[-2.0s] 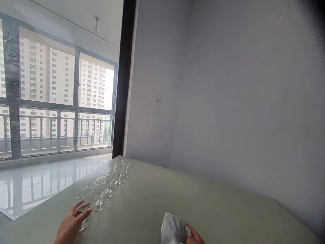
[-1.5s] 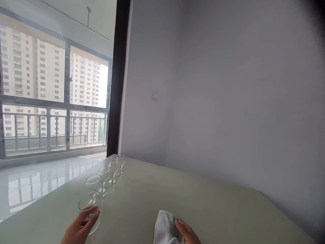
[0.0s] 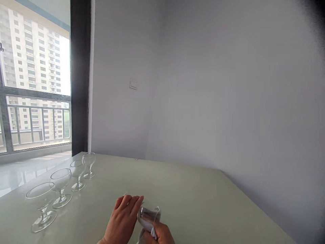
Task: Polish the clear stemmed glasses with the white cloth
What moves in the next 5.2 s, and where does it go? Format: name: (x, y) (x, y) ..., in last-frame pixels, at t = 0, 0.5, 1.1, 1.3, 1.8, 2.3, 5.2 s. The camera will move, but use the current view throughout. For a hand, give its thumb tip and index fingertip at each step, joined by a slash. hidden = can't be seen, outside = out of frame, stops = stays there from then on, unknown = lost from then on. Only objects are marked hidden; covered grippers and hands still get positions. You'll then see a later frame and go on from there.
white cloth: (150, 220) (152, 226) (153, 225) (161, 219) (162, 223) (152, 226) (153, 215)
clear stemmed glass: (142, 215) (142, 224) (143, 225) (151, 206) (150, 211) (142, 229) (149, 204)
left hand: (135, 206)/(144, 198) (139, 228)/(137, 239) (146, 228)/(139, 240) (143, 212)/(148, 203) (144, 218)/(147, 208) (142, 240)/outside (150, 218)/(153, 211)
right hand: (143, 234)/(141, 215) (151, 241)/outside (153, 240)/(155, 241) (161, 208)/(156, 210) (157, 213)/(156, 212) outside (151, 226)/(149, 231)

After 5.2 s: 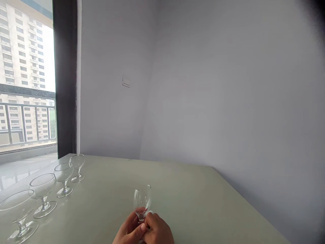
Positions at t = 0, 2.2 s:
clear stemmed glass: (142, 207) (120, 203)
left hand: (143, 222)/(147, 214) (135, 208)/(138, 213)

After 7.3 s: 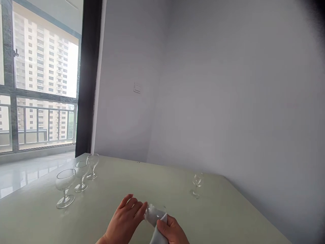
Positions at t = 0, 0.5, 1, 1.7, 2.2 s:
clear stemmed glass: (149, 214) (151, 212) (149, 216) (152, 214) (150, 226)
left hand: (140, 211)/(148, 205) (143, 220)/(149, 206) (145, 223)/(146, 218) (149, 223)/(150, 215) (149, 231)/(143, 232)
right hand: (157, 221)/(151, 225) (162, 211)/(155, 219) (154, 226)/(153, 227) (158, 222)/(155, 219) outside/(158, 231)

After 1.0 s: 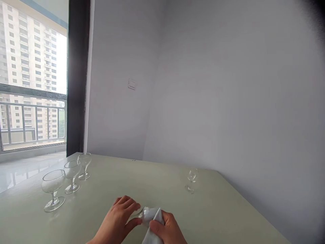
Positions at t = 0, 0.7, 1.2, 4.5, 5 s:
white cloth: (154, 224) (156, 227) (155, 227) (147, 229) (147, 220)
clear stemmed glass: (144, 214) (146, 212) (144, 224) (142, 211) (131, 202)
left hand: (140, 221)/(140, 216) (144, 221)/(145, 213) (144, 229)/(138, 230) (145, 220)/(151, 216) (140, 205)/(135, 206)
right hand: (149, 224)/(147, 225) (153, 220)/(150, 217) (153, 243)/(152, 228) (146, 219)/(142, 236) (141, 229)/(143, 209)

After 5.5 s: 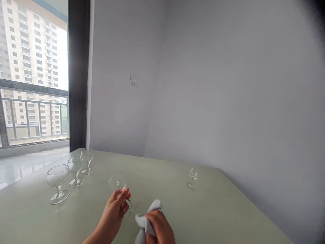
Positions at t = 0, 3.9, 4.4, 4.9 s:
white cloth: (147, 222) hidden hidden (148, 204)
clear stemmed glass: (121, 190) (205, 177) stops
clear stemmed glass: (58, 182) (58, 182) (58, 181) (107, 179)
left hand: (130, 188)/(127, 193) (115, 186)/(113, 183) (71, 181)/(54, 179) (108, 184)/(106, 180)

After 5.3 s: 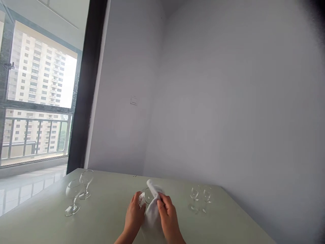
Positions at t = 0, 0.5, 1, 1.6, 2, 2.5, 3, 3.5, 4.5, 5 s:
white cloth: (153, 203) (151, 213) (162, 217) (164, 216) (158, 214) (161, 219) (171, 196) (159, 188) (162, 191) (157, 198)
clear stemmed glass: (145, 199) (148, 203) (154, 208) (155, 209) (153, 197) (152, 215) (150, 198) (158, 201) (161, 195) (158, 194)
left hand: (140, 204)/(143, 195) (141, 208)/(149, 197) (148, 213)/(152, 210) (147, 212)/(150, 218) (150, 203)/(148, 203) (149, 216)/(148, 231) (149, 200)/(152, 208) (162, 201)/(163, 203) (160, 197)/(162, 209) (158, 195)/(145, 182)
right hand: (159, 201)/(155, 197) (145, 215)/(145, 213) (161, 222)/(159, 220) (164, 222)/(161, 219) (159, 210)/(154, 203) (173, 232)/(162, 234) (181, 201)/(169, 188) (154, 209)/(152, 189) (172, 187)/(165, 200) (163, 193)/(157, 198)

